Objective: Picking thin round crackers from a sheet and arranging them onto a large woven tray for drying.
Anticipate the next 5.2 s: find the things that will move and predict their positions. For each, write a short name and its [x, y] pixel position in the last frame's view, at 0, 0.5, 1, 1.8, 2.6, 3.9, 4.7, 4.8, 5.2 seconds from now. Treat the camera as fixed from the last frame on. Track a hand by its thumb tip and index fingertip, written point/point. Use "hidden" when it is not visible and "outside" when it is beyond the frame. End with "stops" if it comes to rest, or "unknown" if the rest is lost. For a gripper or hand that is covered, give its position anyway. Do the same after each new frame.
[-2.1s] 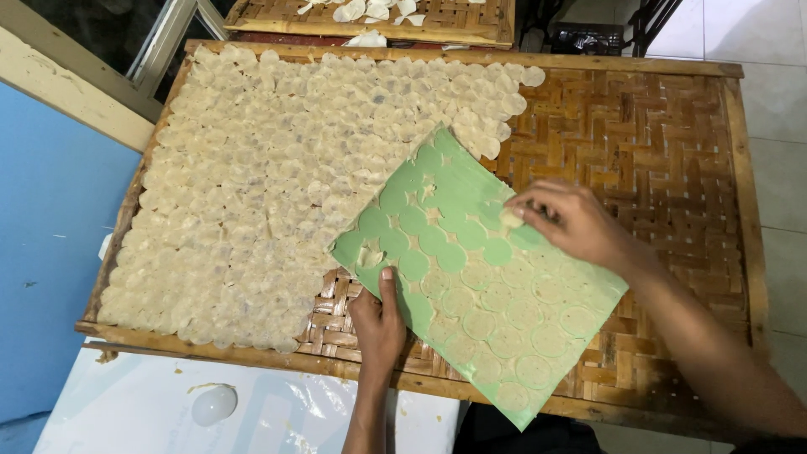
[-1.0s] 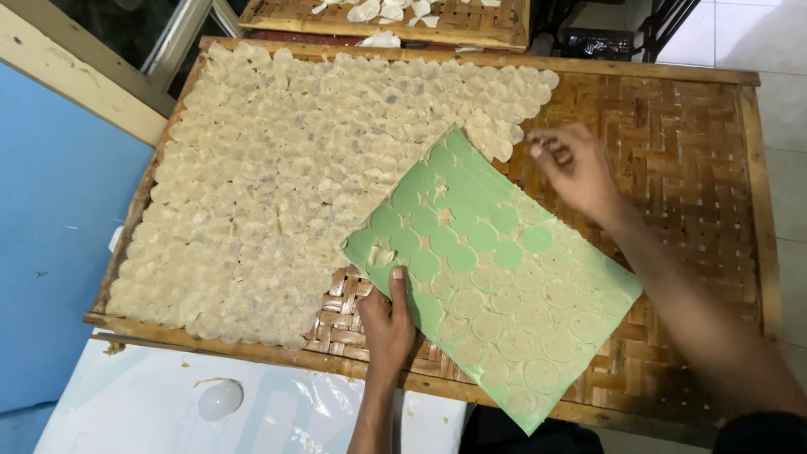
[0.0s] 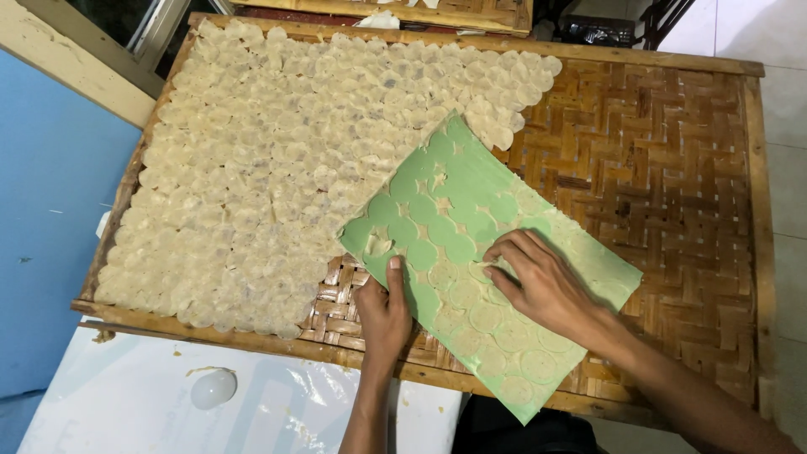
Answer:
thin round cracker: [484, 267] [491, 268] [526, 152] [528, 113] stops
thin round cracker: [463, 293] [463, 293] [463, 293] [463, 293] [462, 295] [551, 98] [545, 102] stops
right hand: [494, 266]/[490, 259] [501, 269]/[493, 267] [534, 149]/[534, 139] [514, 186]/[511, 172] [472, 296]/[469, 291] [553, 96]/[552, 89] [546, 113]/[555, 87] [527, 165]/[529, 150] [531, 271]/[519, 267]

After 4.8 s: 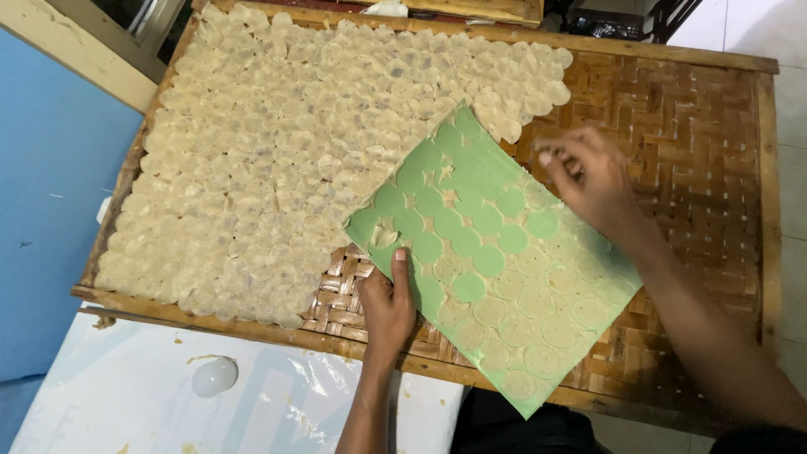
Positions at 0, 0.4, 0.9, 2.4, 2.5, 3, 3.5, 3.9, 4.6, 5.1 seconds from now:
thin round cracker: [527, 261] [527, 261] [530, 263] [578, 59] stops
thin round cracker: hidden hidden hidden [537, 199] [537, 199] [537, 199] [537, 199] [538, 203] [542, 202] [556, 187]
right hand: [538, 158]/[541, 143] [539, 265]/[526, 260] [534, 261]/[528, 249] [596, 54]/[590, 49] [595, 56]/[595, 47] [587, 72]/[604, 44] [561, 208]/[553, 196] [548, 196]/[536, 201] [546, 199]/[541, 196] [558, 185]/[555, 181]

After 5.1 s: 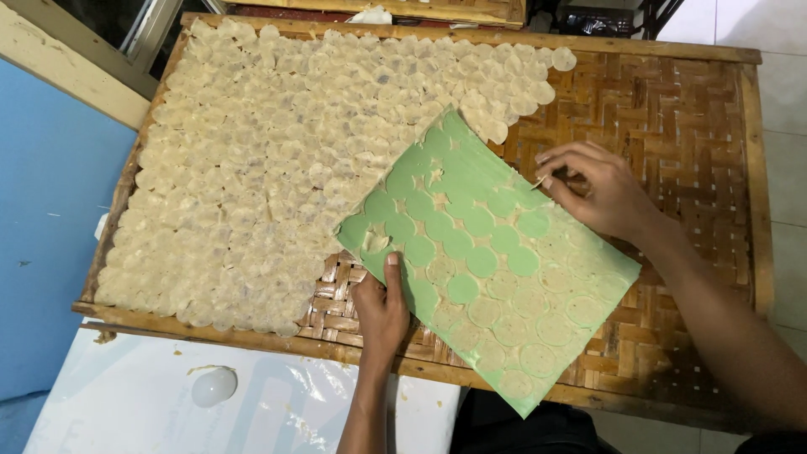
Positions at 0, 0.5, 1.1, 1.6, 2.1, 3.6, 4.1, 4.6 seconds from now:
thin round cracker: [541, 182] [555, 106] [555, 74] stops
thin round cracker: [555, 247] [555, 247] [555, 247] [555, 247] [555, 247] [553, 250] [557, 247] [557, 224]
right hand: [544, 180]/[541, 176] [567, 100]/[564, 97] [568, 70]/[566, 65] [554, 98]/[559, 80] [546, 235]/[531, 230] [555, 248]/[546, 227] [562, 253]/[559, 245] [571, 225]/[565, 215]

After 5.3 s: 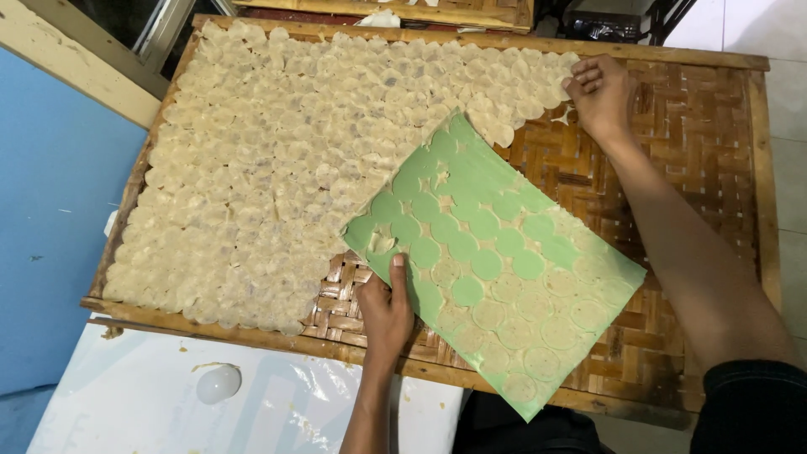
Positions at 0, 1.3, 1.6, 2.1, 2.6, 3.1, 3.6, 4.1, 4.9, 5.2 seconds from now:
thin round cracker: [444, 274] [444, 274] [444, 274] [444, 274] [450, 272] [448, 273] [448, 273] [448, 273] [468, 269] [527, 174]
right hand: [567, 84]/[575, 71] [521, 185]/[523, 191] [503, 228]/[498, 226] [464, 254]/[455, 250] [456, 271]/[456, 270] [475, 250]/[463, 243] [487, 244]/[476, 234] [476, 255]/[459, 250] [479, 267]/[476, 267] [536, 176]/[537, 167]

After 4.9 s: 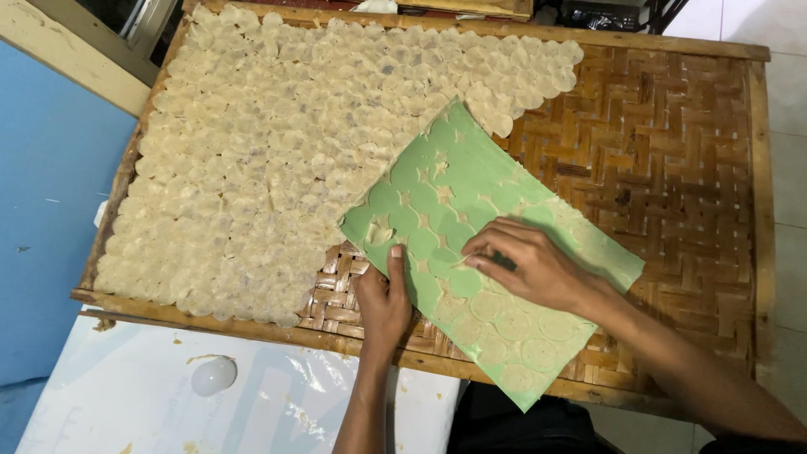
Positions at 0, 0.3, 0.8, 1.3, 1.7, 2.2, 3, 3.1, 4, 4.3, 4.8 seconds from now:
green plastic sheet: [487, 251] [487, 250] [493, 253] [485, 252] [484, 250] [487, 250] [487, 250] [489, 252] [488, 247] [487, 248] [501, 273]
thin round cracker: [464, 260] [524, 163] [585, 70] [582, 69] [582, 69] [582, 69] [582, 69] [582, 69] hidden hidden hidden
thin round cracker: hidden [504, 280] [504, 280] [504, 280] [504, 280] [508, 281] [572, 125] [581, 94] [593, 36] [467, 175] [467, 175]
left hand: [396, 250]/[406, 280] [397, 250]/[406, 281] [400, 252]/[408, 265] [394, 252]/[404, 263] [393, 254]/[403, 284] [396, 251]/[406, 284] [393, 252]/[405, 284] [397, 251]/[404, 284] [394, 248]/[404, 264] [395, 250]/[405, 281] [408, 260]/[412, 292]
right hand: [476, 257]/[472, 257] [533, 166]/[534, 156] [592, 69]/[594, 60] [571, 95]/[574, 77] [514, 279]/[506, 275] [514, 279]/[514, 278] [581, 118]/[584, 113] [592, 89]/[595, 87] [601, 43]/[609, 30] [540, 197]/[544, 194] [509, 320]/[491, 304]

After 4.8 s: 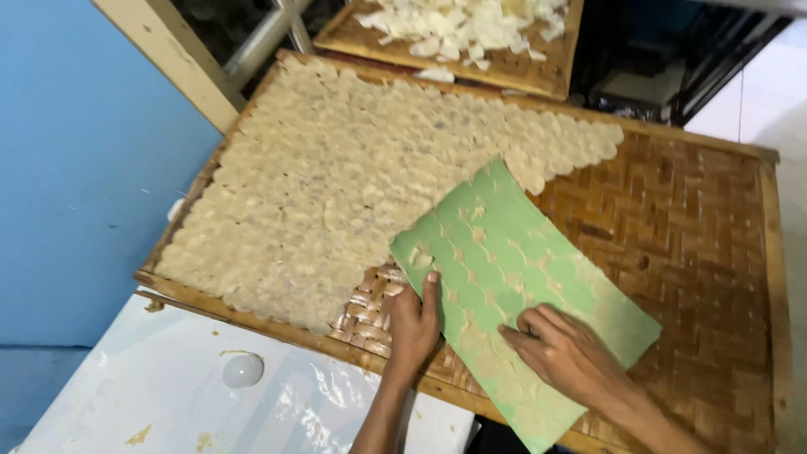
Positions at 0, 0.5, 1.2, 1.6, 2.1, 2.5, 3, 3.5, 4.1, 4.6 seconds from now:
green plastic sheet: [517, 300] [528, 327] [494, 294] [486, 290] [496, 292] [499, 297] stops
thin round cracker: [499, 339] [499, 339] [499, 339] [499, 339] [499, 339] [499, 344] [522, 308] [595, 166] [622, 118] [622, 120]
left hand: [432, 278]/[431, 309] [452, 296]/[451, 321] [418, 279]/[421, 310] [414, 284]/[415, 319] [416, 285]/[418, 311] [417, 284]/[418, 309] [420, 281]/[419, 312] stops
right hand: [520, 346]/[504, 329] [527, 346]/[531, 339] [522, 337]/[518, 332] [524, 330]/[509, 320] [512, 349]/[502, 327] [497, 352]/[500, 349] [525, 316]/[520, 309] [604, 168]/[603, 162] [637, 120]/[634, 114] [632, 125]/[642, 107]

